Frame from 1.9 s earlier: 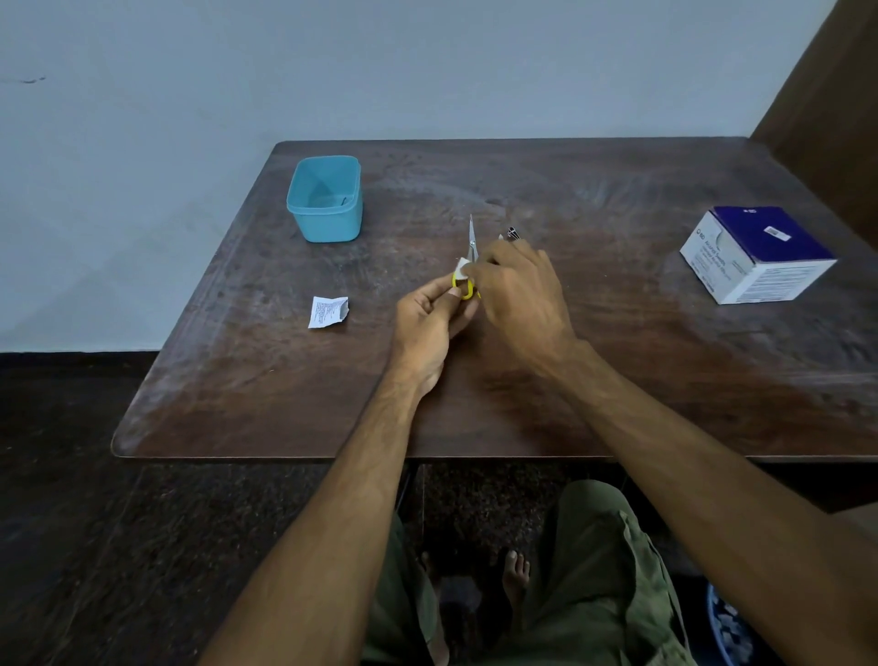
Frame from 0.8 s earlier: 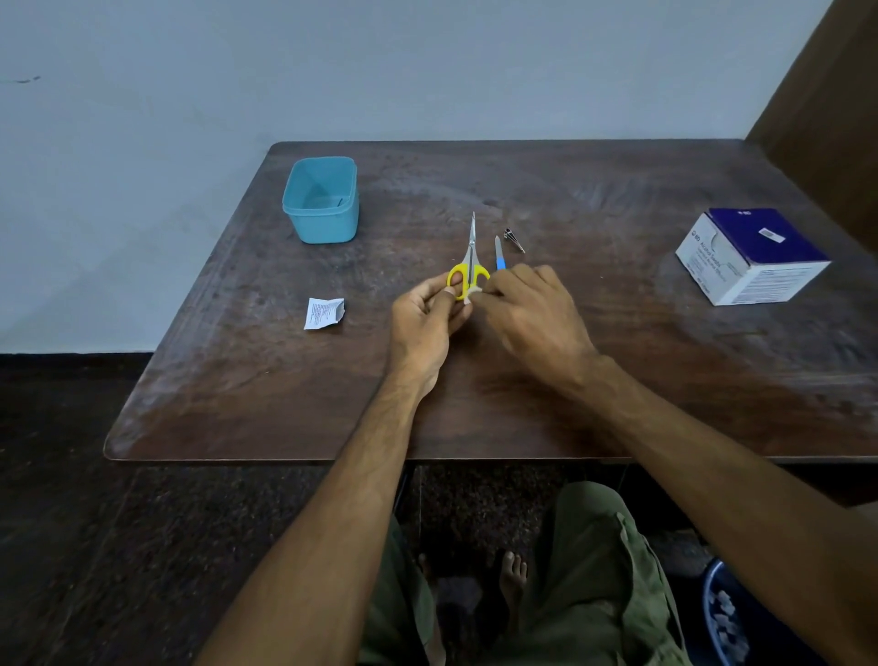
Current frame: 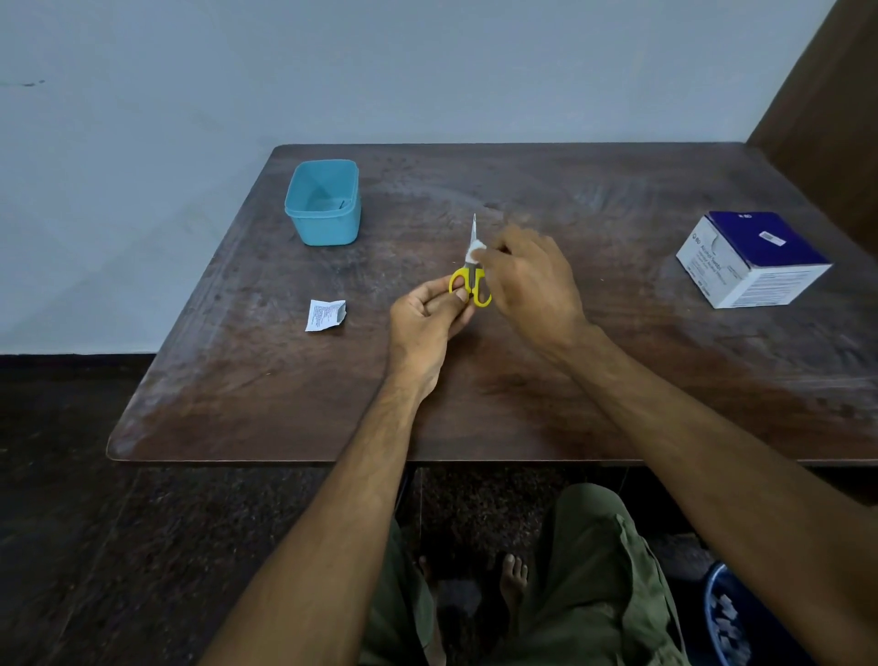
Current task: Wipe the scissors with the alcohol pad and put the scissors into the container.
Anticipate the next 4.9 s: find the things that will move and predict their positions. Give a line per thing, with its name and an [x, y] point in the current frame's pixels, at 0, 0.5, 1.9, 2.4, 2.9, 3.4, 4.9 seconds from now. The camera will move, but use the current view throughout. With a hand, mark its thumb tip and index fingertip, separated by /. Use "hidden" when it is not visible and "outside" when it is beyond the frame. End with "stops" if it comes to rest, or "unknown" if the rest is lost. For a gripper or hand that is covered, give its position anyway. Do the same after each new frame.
yellow-handled scissors: [472, 268] [471, 269] [453, 255] [456, 258] [462, 258] [465, 269] [460, 268]
white alcohol pad: [476, 251] [461, 265] [471, 283] [488, 263] [481, 268] [472, 269] [465, 272]
left hand: [463, 293]/[466, 282] [468, 297]/[469, 286] [453, 284]/[457, 276] [458, 286]/[458, 280] [456, 291]/[457, 274] [484, 302]/[466, 261] [461, 290]/[472, 278]
right hand: [494, 278]/[489, 268] [474, 285]/[477, 286] [479, 292]/[472, 283] [497, 278]/[490, 272] [484, 275]/[484, 271] [477, 274]/[474, 273] [475, 302]/[470, 289]

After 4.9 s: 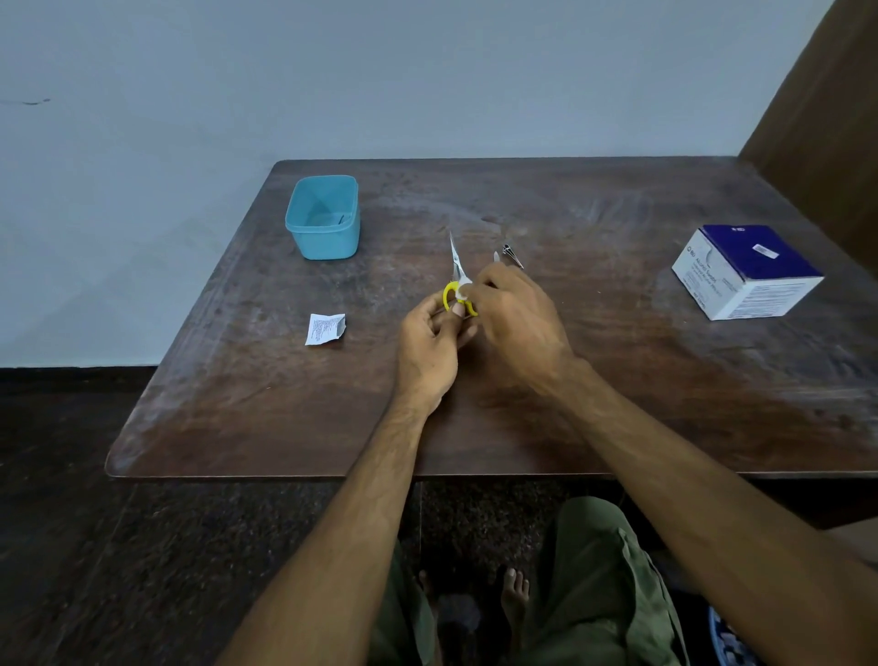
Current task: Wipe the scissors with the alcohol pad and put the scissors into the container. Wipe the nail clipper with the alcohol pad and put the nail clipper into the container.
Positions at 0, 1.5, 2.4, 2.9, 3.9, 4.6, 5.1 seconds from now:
yellow-handled scissors: [458, 282] [461, 281] [456, 278] [422, 278] hidden hidden hidden
white alcohol pad: [464, 286] [459, 254] [470, 279] [462, 274] [430, 268] [448, 269] [532, 272]
left hand: [459, 304]/[470, 292] [456, 304]/[468, 295] [450, 301]/[463, 290] [416, 290]/[428, 290] [310, 207]/[304, 192] [344, 182]/[326, 185] [481, 269]/[464, 275]
right hand: [474, 315]/[469, 303] [482, 263]/[463, 257] [485, 285]/[472, 281] [474, 277]/[461, 267] [442, 269]/[427, 264] [458, 269]/[446, 267] [537, 273]/[530, 271]

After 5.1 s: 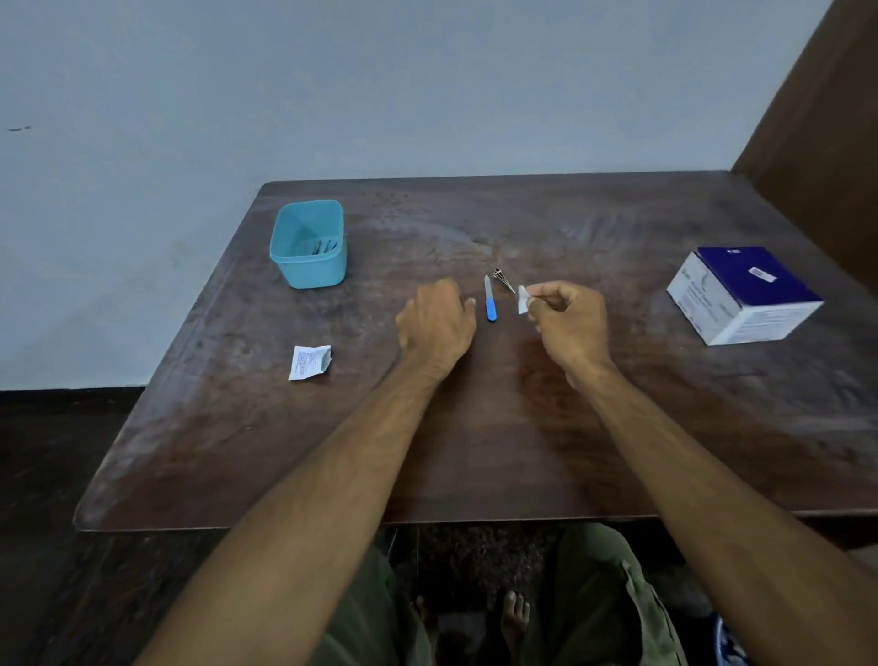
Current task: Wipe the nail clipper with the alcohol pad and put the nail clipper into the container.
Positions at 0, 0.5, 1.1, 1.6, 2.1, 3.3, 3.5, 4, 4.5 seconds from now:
white alcohol pad: [523, 299] [535, 311] [516, 309] [463, 326] [479, 319] [469, 312] [468, 304] [467, 288] [464, 304]
blue-handled nail file: [490, 299] [493, 293] [463, 319] [458, 342] [475, 336] [471, 323] stops
left hand: [471, 297]/[454, 302] [487, 298]/[467, 297] [456, 336]/[455, 330] [460, 349]/[462, 342] [462, 351]/[463, 349] [462, 340]/[478, 344] [460, 341]/[475, 343] stops
right hand: [529, 300]/[521, 300] [541, 311]/[533, 306] [526, 313]/[512, 301] [478, 351]/[473, 338] [488, 337]/[486, 322] [487, 323]/[471, 312] [483, 316]/[467, 306] [484, 299]/[468, 289] [482, 314]/[464, 304]

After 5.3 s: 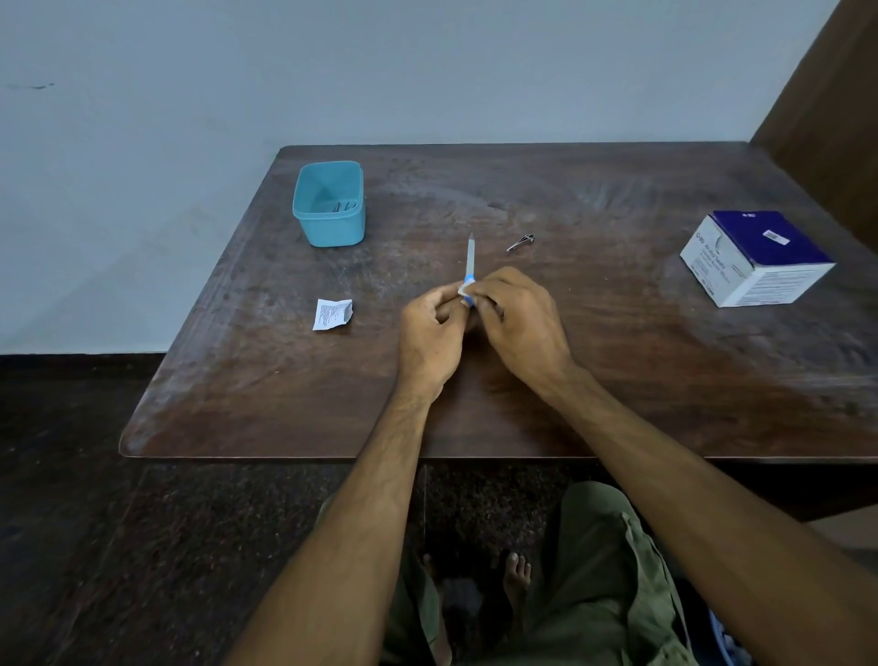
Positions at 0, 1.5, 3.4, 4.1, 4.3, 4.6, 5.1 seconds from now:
white alcohol pad: [465, 291] [467, 289] [466, 282] [476, 236] [477, 241] [466, 262] [470, 274]
right hand: [480, 296]/[465, 288] [473, 290]/[459, 280] [478, 292]/[473, 288] [492, 245]/[478, 233] [498, 248]/[479, 238] [488, 271]/[466, 264] [491, 282]/[472, 274]

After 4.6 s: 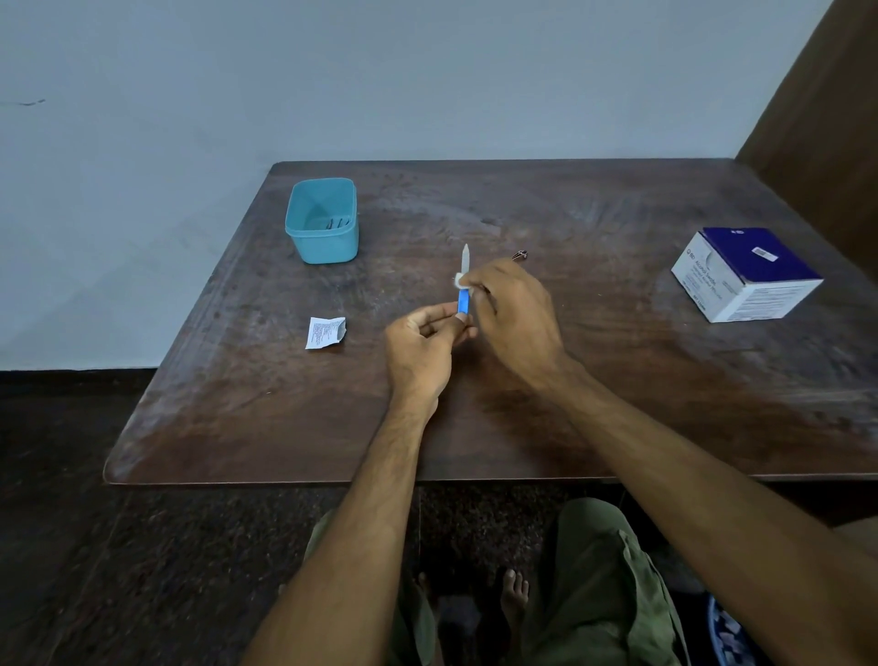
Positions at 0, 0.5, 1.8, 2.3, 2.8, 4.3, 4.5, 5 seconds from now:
white alcohol pad: [460, 280] [464, 291] [458, 290] [470, 266] [467, 279] [456, 275] [461, 257] [465, 273]
right hand: [482, 289]/[460, 282] [485, 299]/[466, 292] [480, 317]/[476, 307] [488, 274]/[473, 268] [483, 287]/[467, 280] [473, 278]/[464, 279] [480, 260]/[470, 257] [497, 290]/[486, 282]

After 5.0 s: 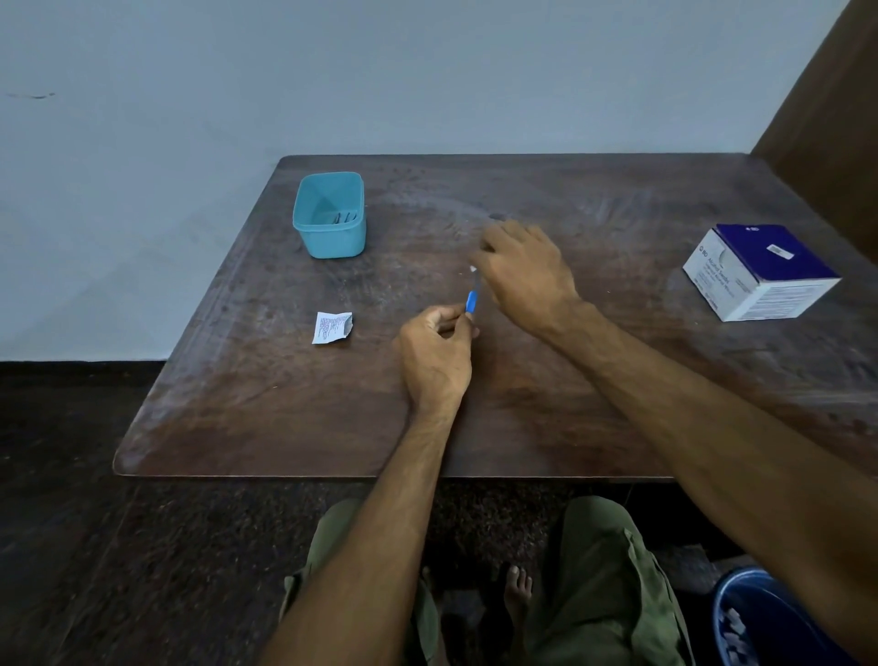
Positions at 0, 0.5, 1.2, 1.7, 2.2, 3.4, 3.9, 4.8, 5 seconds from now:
white alcohol pad: [473, 269] [473, 264] [530, 266] [482, 283] [467, 272] [483, 276] [483, 278] [546, 265] [546, 264]
blue-handled nail file: [473, 291] [474, 291] [470, 281] [408, 257] [342, 216] hidden hidden hidden hidden
left hand: [465, 315]/[471, 310] [464, 315]/[471, 309] [456, 314]/[460, 302] [407, 292]/[410, 289] [311, 201]/[303, 205] [432, 234]/[429, 250] [478, 284]/[482, 283] [509, 250]/[491, 241] [518, 254]/[507, 254]
right hand: [505, 286]/[494, 278] [493, 267]/[478, 265] [530, 276]/[535, 266] [484, 288]/[485, 277] [470, 277]/[468, 265] [485, 280]/[487, 271] [487, 286]/[482, 274] [547, 264]/[542, 255] [544, 265]/[541, 253]

